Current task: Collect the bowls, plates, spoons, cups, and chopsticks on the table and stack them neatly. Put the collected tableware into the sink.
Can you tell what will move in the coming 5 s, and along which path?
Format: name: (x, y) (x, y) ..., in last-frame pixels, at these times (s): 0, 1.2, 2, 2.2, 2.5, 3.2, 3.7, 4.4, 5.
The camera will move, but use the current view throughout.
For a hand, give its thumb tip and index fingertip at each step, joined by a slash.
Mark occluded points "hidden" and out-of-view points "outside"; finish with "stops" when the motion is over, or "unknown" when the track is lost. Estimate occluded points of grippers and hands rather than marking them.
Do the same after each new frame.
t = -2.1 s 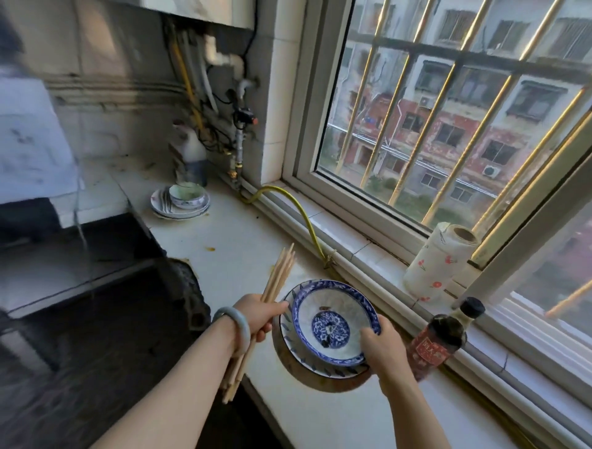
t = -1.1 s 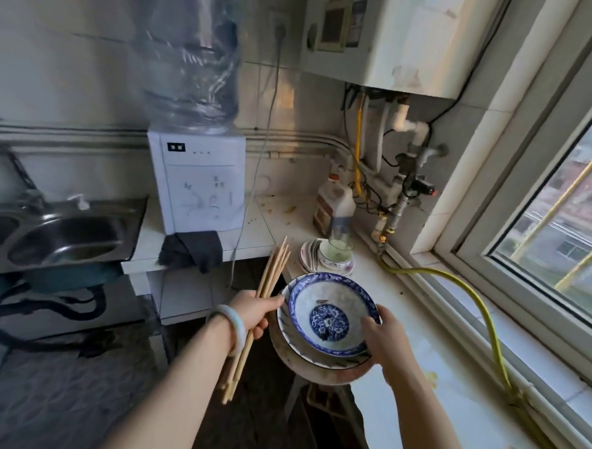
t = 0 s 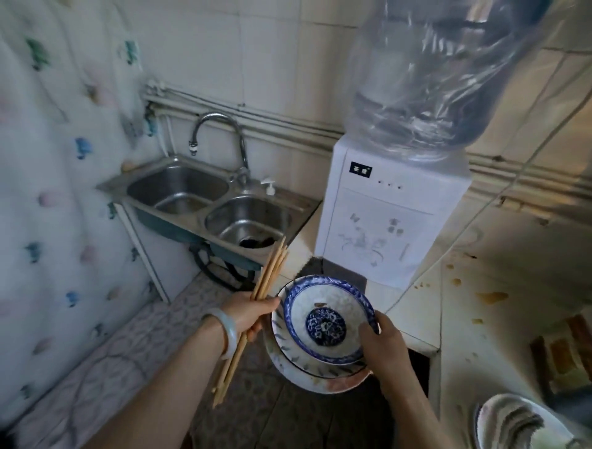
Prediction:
stack of blue-and-white bowls and plates: (321, 331) (244, 211) (245, 227) (246, 228) (246, 229) (244, 225) stops
bundle of wooden chopsticks: (252, 317) (207, 199) (219, 215) (219, 219) (220, 218) (218, 194) (263, 200) (257, 202) (247, 185)
left hand: (278, 297)/(273, 312) (218, 207)/(218, 206) (228, 225)/(224, 223) (228, 228)/(225, 228) (228, 229)/(224, 227) (229, 195)/(240, 205) (251, 207)/(254, 214) (234, 209)/(235, 214) (246, 200)/(249, 201)
right hand: (364, 323)/(361, 309) (266, 208)/(266, 205) (262, 225)/(261, 222) (261, 225)/(262, 222) (260, 225)/(265, 224) (230, 213)/(229, 199) (280, 209)/(278, 211) (272, 227)/(268, 207) (261, 206)/(276, 199)

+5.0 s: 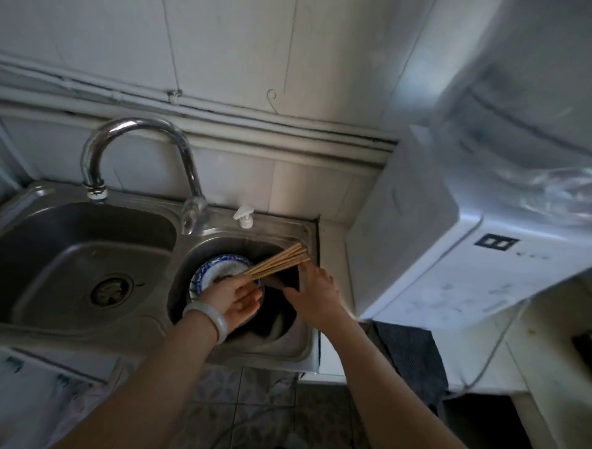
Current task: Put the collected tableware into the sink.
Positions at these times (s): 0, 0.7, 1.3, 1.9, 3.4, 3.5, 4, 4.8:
bundle of wooden chopsticks: (264, 268) (276, 266) stops
stack of white plates with spoons, small bowl and green glass: hidden outside outside outside outside outside outside (414, 402)
left hand: (251, 278)/(257, 280) (438, 371)/(442, 375) outside outside outside outside outside (373, 424)/(369, 387)
right hand: (286, 287)/(297, 261) (507, 397)/(512, 370) outside outside outside outside outside (458, 411)/(452, 408)

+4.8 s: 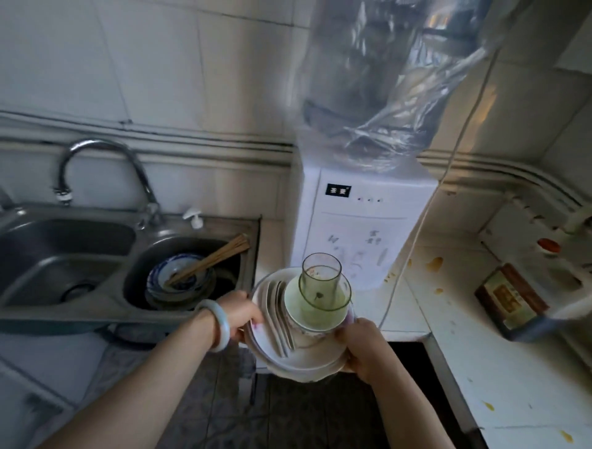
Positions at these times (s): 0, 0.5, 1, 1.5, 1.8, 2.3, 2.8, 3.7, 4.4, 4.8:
stack of white plates with spoons, small bowl and green glass: (302, 319) (198, 301) (129, 278) (43, 270) (37, 261) (77, 284) (83, 289) (70, 275) stops
left hand: (259, 327)/(265, 310) (155, 323)/(161, 311) (82, 303)/(86, 296) outside outside (29, 290)/(30, 294) (38, 294)/(39, 299) (31, 264)/(24, 269) (65, 249)/(66, 242) (104, 244)/(108, 238)
right hand: (336, 323)/(336, 325) (233, 292)/(232, 296) (160, 260)/(156, 260) (77, 251)/(82, 258) (63, 244)/(74, 248) (96, 273)/(109, 273) (96, 278)/(118, 276) (89, 255)/(95, 263) (99, 234)/(99, 237) (139, 233)/(142, 235)

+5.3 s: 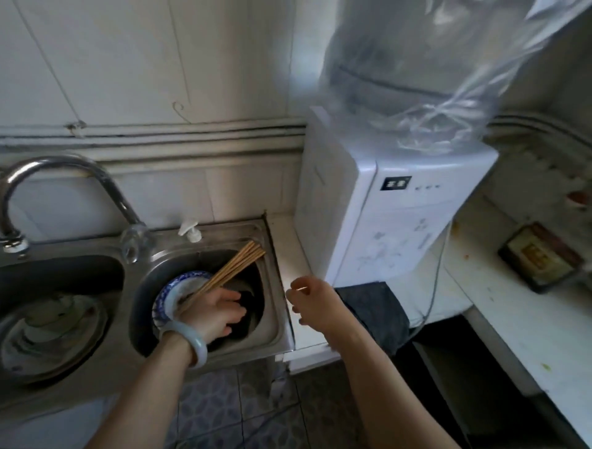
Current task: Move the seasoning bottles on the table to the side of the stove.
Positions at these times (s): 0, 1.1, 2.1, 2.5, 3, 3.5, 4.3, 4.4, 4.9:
left hand: (244, 312)/(244, 299) (498, 315)/(493, 303) (493, 314)/(490, 303) (535, 325)/(527, 317) outside outside outside outside outside
right hand: (288, 290)/(288, 287) (543, 300)/(538, 297) (551, 305)/(547, 303) outside outside outside outside outside outside

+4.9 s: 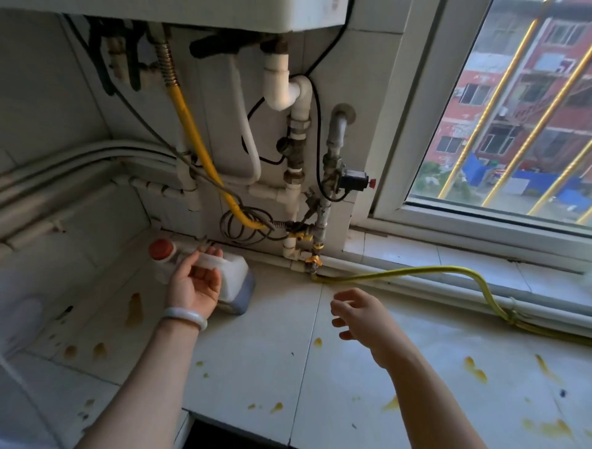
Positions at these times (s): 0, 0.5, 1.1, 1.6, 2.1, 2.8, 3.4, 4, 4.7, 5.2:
plastic seasoning jug with red cap: (211, 279) (262, 307) (501, 397) outside outside outside outside outside outside outside
left hand: (200, 252)/(206, 249) (280, 260)/(291, 270) (568, 365)/(575, 384) outside outside outside outside outside outside outside
right hand: (334, 301)/(331, 300) (352, 303)/(350, 301) outside/(585, 382) outside outside outside outside outside outside outside

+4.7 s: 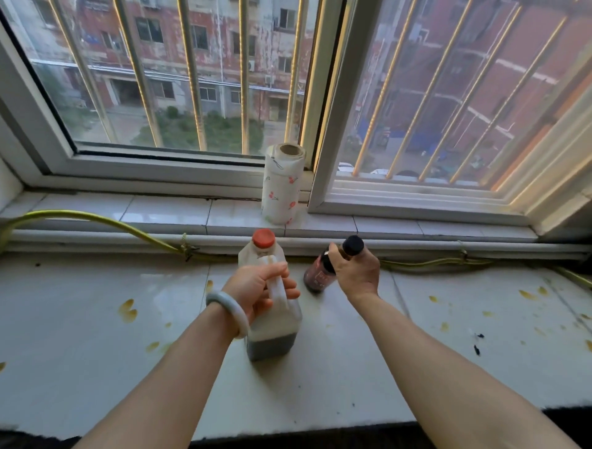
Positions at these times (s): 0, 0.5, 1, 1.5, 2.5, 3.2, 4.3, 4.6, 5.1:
plastic seasoning jug with red cap: (269, 301) (332, 300) (576, 323) outside outside outside stops
dark sauce bottle with red label and black cap: (327, 268) (394, 291) outside outside outside outside outside stops
left hand: (287, 262)/(289, 273) (366, 258)/(359, 267) outside outside outside outside outside outside outside
right hand: (330, 246)/(336, 254) (419, 258)/(420, 269) outside outside outside outside outside outside outside

